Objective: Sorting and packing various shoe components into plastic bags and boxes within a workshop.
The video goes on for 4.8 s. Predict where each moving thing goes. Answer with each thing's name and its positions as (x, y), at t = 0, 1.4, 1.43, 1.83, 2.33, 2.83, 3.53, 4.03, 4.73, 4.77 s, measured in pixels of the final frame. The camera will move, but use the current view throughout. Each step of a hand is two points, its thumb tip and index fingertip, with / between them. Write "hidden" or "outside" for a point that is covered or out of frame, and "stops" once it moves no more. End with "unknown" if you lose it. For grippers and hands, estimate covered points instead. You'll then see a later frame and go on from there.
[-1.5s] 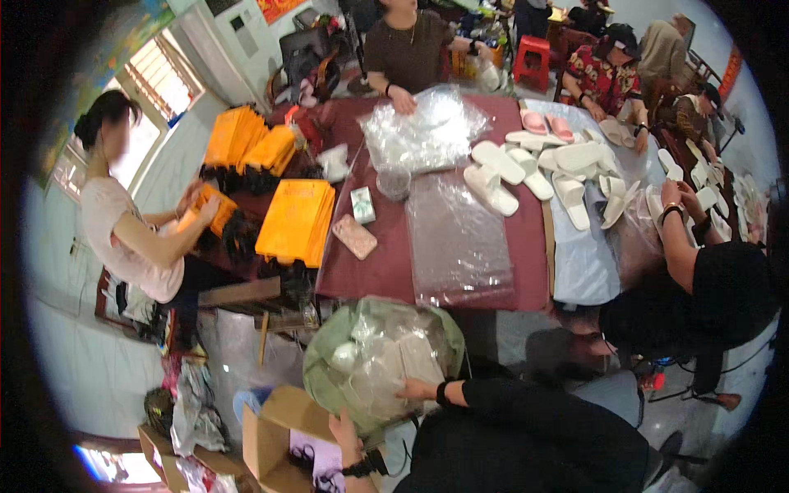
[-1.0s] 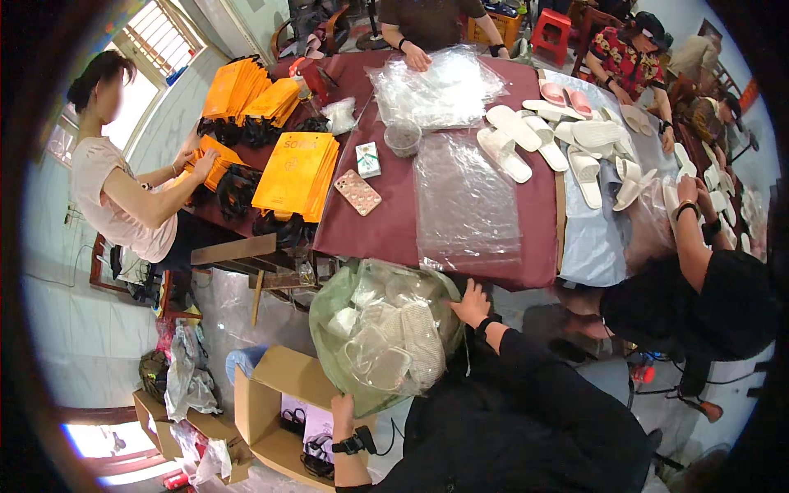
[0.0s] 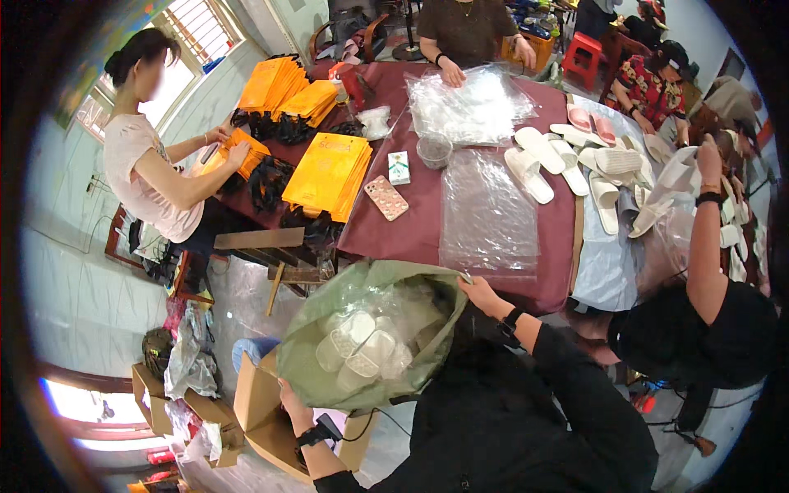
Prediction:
green woven sack: (367, 335) (413, 299) (409, 296) hidden hidden hidden (349, 308) stops
left hand: (278, 378)/(289, 370) (387, 253)/(386, 245) (391, 252)/(390, 243) (423, 258)/(425, 250) (439, 285)/(445, 278) (460, 245)/(440, 225) (468, 256)/(462, 241) (492, 273)/(495, 256) (481, 280)/(492, 258) (482, 280)/(492, 258)
right hand: (460, 278)/(459, 287) (459, 310)/(464, 312) (456, 309)/(462, 312) (443, 300)/(446, 305) (454, 289)/(454, 294) (521, 243)/(537, 233) (528, 250)/(531, 253) (533, 254)/(536, 259) (579, 212)/(579, 209) (580, 212)/(581, 209)

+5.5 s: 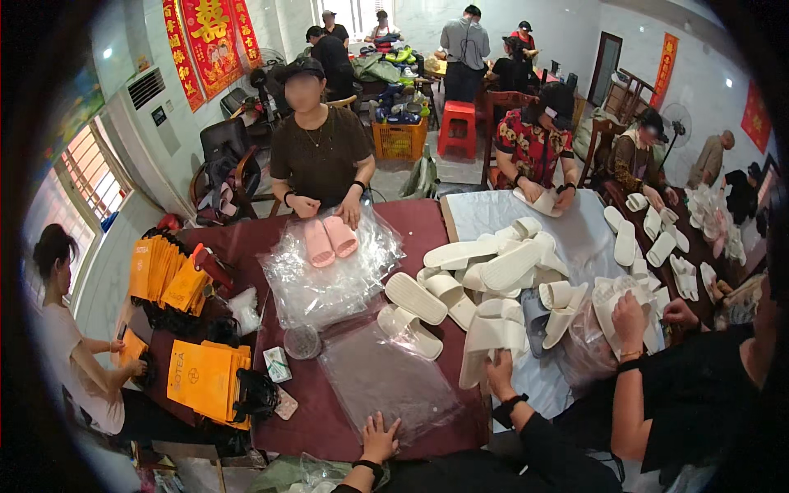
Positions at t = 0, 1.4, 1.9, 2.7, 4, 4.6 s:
pair of white slippers: (493, 338) (424, 443) (438, 422) (415, 378) outside outside
clear plastic bag: (388, 382) (384, 377) (391, 389) (402, 380) outside outside
clear plastic bag: hidden hidden hidden (358, 382) (378, 405) (389, 385)
left hand: (397, 440)/(400, 420) (379, 416)/(378, 401) (409, 425)/(414, 409) (393, 432)/(385, 406) outside outside
right hand: (487, 361)/(493, 350) (434, 447)/(431, 432) (429, 434)/(429, 421) (408, 394)/(421, 377) (393, 420)/(385, 407) outside

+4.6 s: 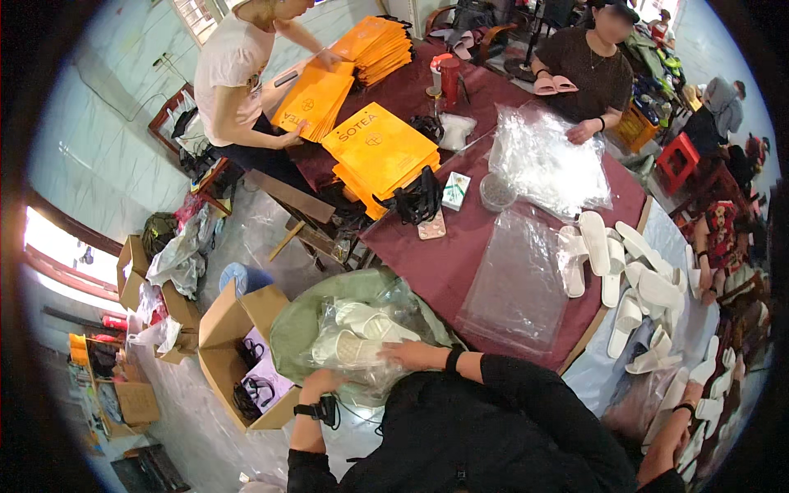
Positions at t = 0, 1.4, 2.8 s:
green woven sack: (345, 333) (379, 325) (397, 329)
pair of white slippers: (364, 339) (409, 326) (409, 326)
clear plastic bag: (366, 333) (407, 330) (407, 330)
left hand: (348, 382)/(334, 373) (371, 292)/(369, 285) (439, 237)/(429, 212)
right hand: (399, 358)/(375, 350) (424, 327)/(427, 326) (428, 338)/(431, 339)

